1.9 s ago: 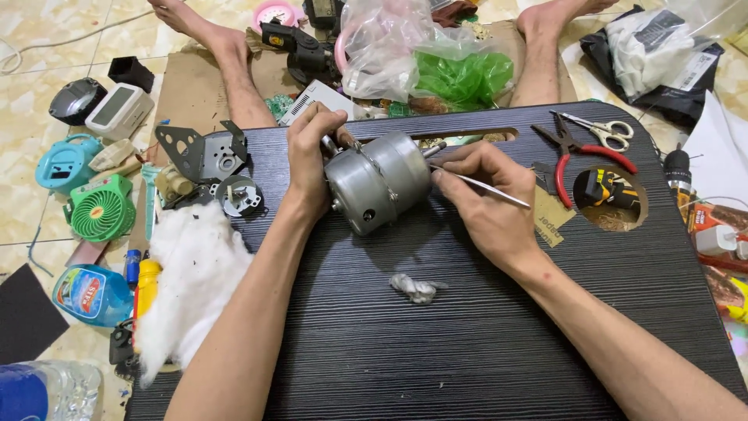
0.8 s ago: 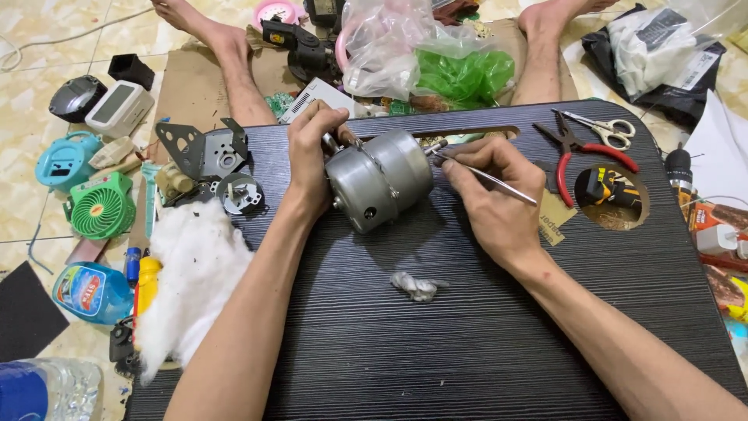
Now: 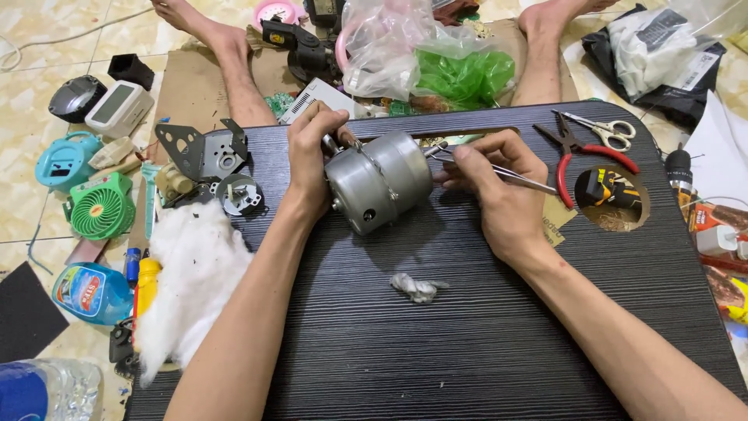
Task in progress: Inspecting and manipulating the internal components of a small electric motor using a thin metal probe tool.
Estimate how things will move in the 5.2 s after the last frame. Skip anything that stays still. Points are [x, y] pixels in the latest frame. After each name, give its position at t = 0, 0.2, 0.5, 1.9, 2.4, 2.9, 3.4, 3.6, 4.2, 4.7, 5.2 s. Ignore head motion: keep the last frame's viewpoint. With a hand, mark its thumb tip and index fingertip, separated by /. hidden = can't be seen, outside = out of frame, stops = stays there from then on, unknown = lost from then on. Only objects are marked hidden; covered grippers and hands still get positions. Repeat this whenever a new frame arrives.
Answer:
metal tweezers: [500, 172] [503, 168] [490, 175] [481, 180] [487, 185] [477, 184] [480, 182] [477, 185] [484, 179] stops
right hand: [458, 150]/[466, 154] [458, 151]/[471, 153] [452, 156]/[465, 162] [444, 162]/[450, 171] [448, 164]/[456, 173] [440, 166]/[446, 173] [441, 163]/[449, 172] [436, 170]/[444, 180] [447, 160]/[453, 172] [442, 160]/[450, 171] [435, 165]/[448, 170]

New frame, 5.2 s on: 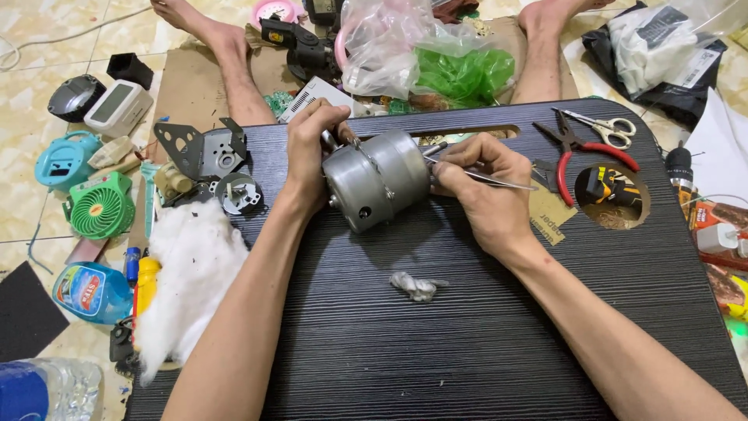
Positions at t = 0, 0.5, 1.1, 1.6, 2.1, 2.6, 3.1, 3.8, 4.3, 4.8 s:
metal tweezers: [482, 177] [480, 179] [480, 176] [481, 177] [498, 172] [485, 172] [472, 195] [470, 194] [470, 194] [464, 197]
right hand: [435, 164]/[447, 169] [439, 173]/[449, 174] [439, 170]/[450, 174] [438, 169]/[449, 174] [445, 160]/[452, 157] [440, 161]/[441, 150] [440, 156]/[431, 171] [435, 159]/[431, 172] [439, 158]/[433, 175] [431, 162]/[425, 174]

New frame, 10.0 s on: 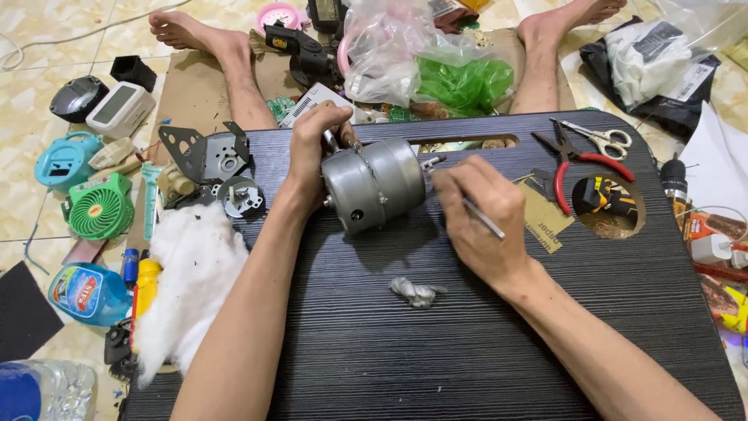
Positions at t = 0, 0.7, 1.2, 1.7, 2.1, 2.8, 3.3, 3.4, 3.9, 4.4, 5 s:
silver cylindrical electric motor: [373, 185] [374, 183] [373, 184] [372, 185] [375, 184] [374, 182] [368, 160] [368, 152] stops
metal tweezers: [466, 205] [467, 201] [477, 197] [467, 205] [483, 194] [479, 157] [483, 160] [484, 161] [484, 161] [485, 158] [485, 174]
left hand: [348, 107]/[339, 129] [349, 107]/[338, 127] [348, 106]/[337, 126] [347, 109]/[338, 129] [349, 109]/[338, 128] [330, 117]/[327, 110] [357, 127]/[356, 113] [356, 116]/[359, 104] [355, 120]/[358, 107] [356, 123]/[358, 107] [349, 106]/[348, 97]
right hand: [435, 167]/[432, 184] [439, 165]/[434, 182] [449, 158]/[443, 178] [440, 168]/[439, 187] [461, 156]/[449, 172] [437, 157]/[443, 141] [438, 158]/[450, 142] [438, 159]/[449, 143] [439, 156]/[449, 143] [439, 152]/[450, 145] [433, 166]/[448, 159]

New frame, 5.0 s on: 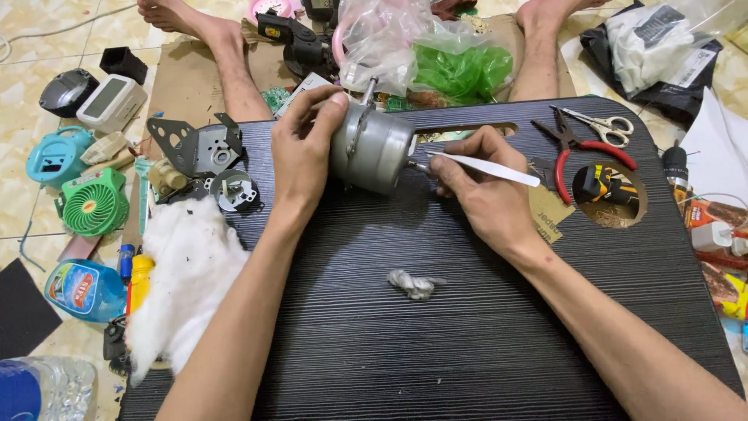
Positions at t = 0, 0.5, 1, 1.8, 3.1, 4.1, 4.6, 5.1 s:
metal tweezers: [483, 167] [462, 204] [462, 176] [459, 188] [459, 161] [441, 168] stops
left hand: [345, 99]/[344, 89] [361, 91]/[368, 90] [366, 109]/[377, 90] [364, 109]/[374, 93] [363, 107]/[374, 94] stops
right hand: [431, 159]/[446, 152] [414, 198]/[424, 188] [425, 194]/[422, 179] [425, 188]/[423, 184] [418, 168]/[421, 172] [398, 176]/[402, 180] [405, 171]/[408, 177] [402, 168]/[405, 175]

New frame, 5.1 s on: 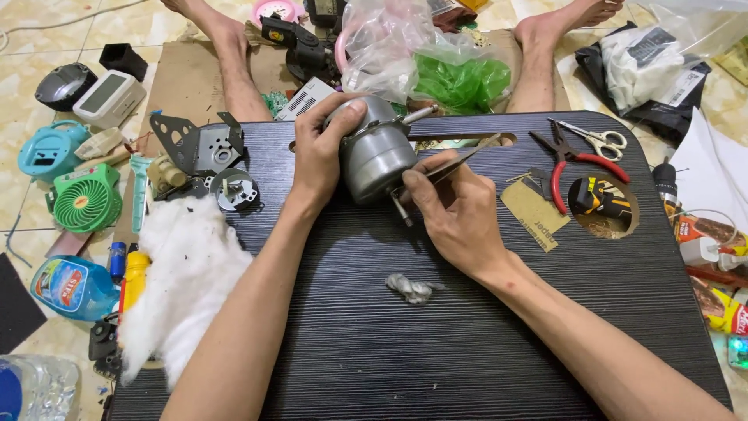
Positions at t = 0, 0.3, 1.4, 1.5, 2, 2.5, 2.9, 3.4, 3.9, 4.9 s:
metal tweezers: [449, 167] [450, 167] [450, 174] [450, 173] [435, 180] [453, 167] [458, 156] [452, 166] stops
left hand: [366, 106]/[377, 98] [364, 102]/[374, 104] [360, 108]/[362, 119] [361, 108]/[363, 120] [361, 106]/[363, 117] [362, 106]/[364, 117] [364, 104]/[366, 116] [362, 105]/[364, 115] [364, 106]/[364, 116] [368, 105]/[370, 112]
right hand: [406, 170]/[408, 177] [407, 172]/[409, 178] [405, 178]/[408, 186] [407, 178]/[410, 185] [419, 168]/[420, 175] [421, 174]/[427, 172] [421, 170]/[426, 166] [415, 178]/[416, 173] [416, 178]/[415, 175] [410, 181]/[412, 177]

